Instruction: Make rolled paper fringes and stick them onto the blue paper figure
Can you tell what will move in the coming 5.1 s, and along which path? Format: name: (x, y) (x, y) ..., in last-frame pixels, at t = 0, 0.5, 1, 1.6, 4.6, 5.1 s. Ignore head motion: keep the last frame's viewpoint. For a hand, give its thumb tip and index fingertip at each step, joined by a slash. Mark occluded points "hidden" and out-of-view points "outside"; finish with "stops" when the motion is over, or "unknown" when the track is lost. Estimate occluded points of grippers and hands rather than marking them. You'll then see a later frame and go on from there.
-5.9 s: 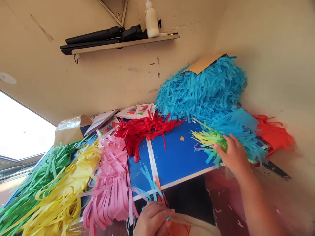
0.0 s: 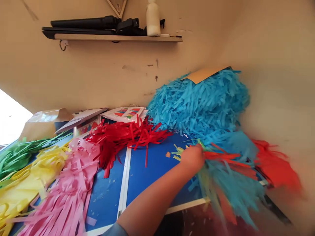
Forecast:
multicolored bunch of rolled paper fringes: (221, 176) (215, 171) (212, 169) stops
left hand: (202, 155)/(201, 151) (198, 150)/(196, 143) (221, 175)/(220, 174) (200, 187)/(196, 171) (192, 187)/(199, 183) (138, 231)/(140, 193)

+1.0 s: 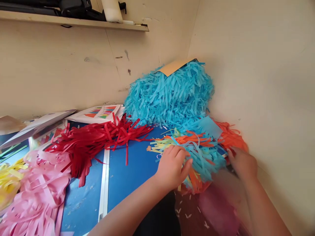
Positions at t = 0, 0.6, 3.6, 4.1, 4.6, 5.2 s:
orange fringed paper sheet: (231, 139) (231, 140) hidden hidden outside (75, 226)
left hand: (189, 159)/(189, 158) (177, 173)/(173, 160) (168, 175)/(174, 169) (113, 230)/(116, 193) (113, 217)/(106, 193) (96, 216)/(100, 211)

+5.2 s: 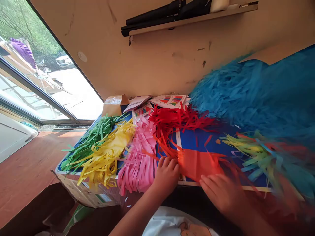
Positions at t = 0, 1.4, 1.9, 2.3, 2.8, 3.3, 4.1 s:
orange fringed paper sheet: (196, 164) (188, 159) (195, 172) (191, 168) (184, 158) (180, 157) (193, 172)
left hand: (179, 169)/(180, 167) (188, 174)/(188, 161) (177, 178)/(180, 167) (178, 178)/(179, 165) (175, 175)/(179, 165) (179, 179)/(181, 168) (178, 180)/(182, 169)
right hand: (210, 189)/(199, 183) (196, 172)/(190, 163) (235, 184)/(231, 174) unknown

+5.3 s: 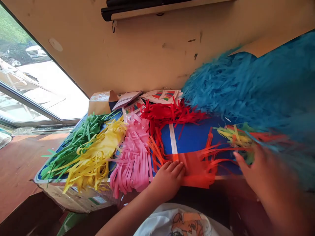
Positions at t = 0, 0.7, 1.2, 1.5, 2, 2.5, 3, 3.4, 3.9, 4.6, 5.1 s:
orange fringed paper sheet: (194, 168) (187, 165) (190, 169) (193, 167) (192, 162) (196, 159) (195, 169) (193, 169) (190, 165) (194, 162) (194, 161)
left hand: (182, 179)/(185, 168) (183, 185)/(183, 169) (187, 182)/(188, 176) (188, 179)/(184, 177) (178, 161)/(176, 159) (201, 185)/(195, 154) (188, 183)/(192, 172) (189, 181)/(186, 177) (176, 162)/(174, 164) (179, 159)/(179, 159) (178, 159)/(179, 158)
right hand: (233, 155)/(248, 144) (201, 173)/(195, 175) (206, 182)/(195, 174) (210, 177)/(202, 176) (201, 156)/(204, 159) (211, 169)/(207, 170) (211, 185)/(199, 178) (208, 183)/(201, 180) (202, 162)/(205, 165) (206, 155)/(206, 158) (205, 154)/(207, 156)

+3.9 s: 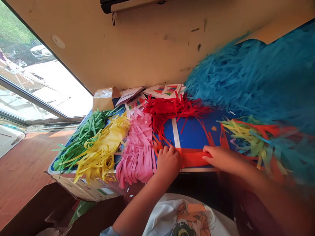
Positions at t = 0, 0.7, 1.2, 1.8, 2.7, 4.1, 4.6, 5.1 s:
orange fringed paper sheet: (192, 158) (196, 155) (196, 154) (199, 155) (190, 155) (197, 155) (201, 154) (205, 154)
left hand: (178, 154)/(176, 157) (181, 152)/(182, 152) (181, 152)/(181, 151) (204, 171)/(199, 154) (161, 162)/(162, 150) (188, 177)/(196, 155) unknown
right hand: (204, 155)/(207, 157) (208, 148)/(208, 151) (208, 147)/(209, 149) (208, 148)/(208, 147) (209, 149)/(207, 145) (199, 167)/(204, 147) (205, 177)/(210, 158) (230, 162)/(242, 153)

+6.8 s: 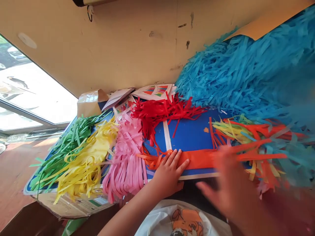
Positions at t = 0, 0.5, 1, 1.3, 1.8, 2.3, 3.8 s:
orange fringed paper sheet: (198, 159) (197, 160) (202, 165) (197, 170) (188, 172) (189, 170) (187, 165)
left hand: (182, 183)/(188, 160) (190, 191)/(183, 155) (197, 190)/(192, 163) (188, 186)/(190, 170) (184, 178)/(182, 175) (183, 171)/(177, 172) (173, 164)/(172, 163)
right hand: (196, 179)/(202, 151) (207, 170)/(214, 149) (213, 177)/(221, 158) (195, 186)/(189, 175) (199, 174)/(195, 175) (196, 165)/(199, 170) (200, 158)/(202, 159)

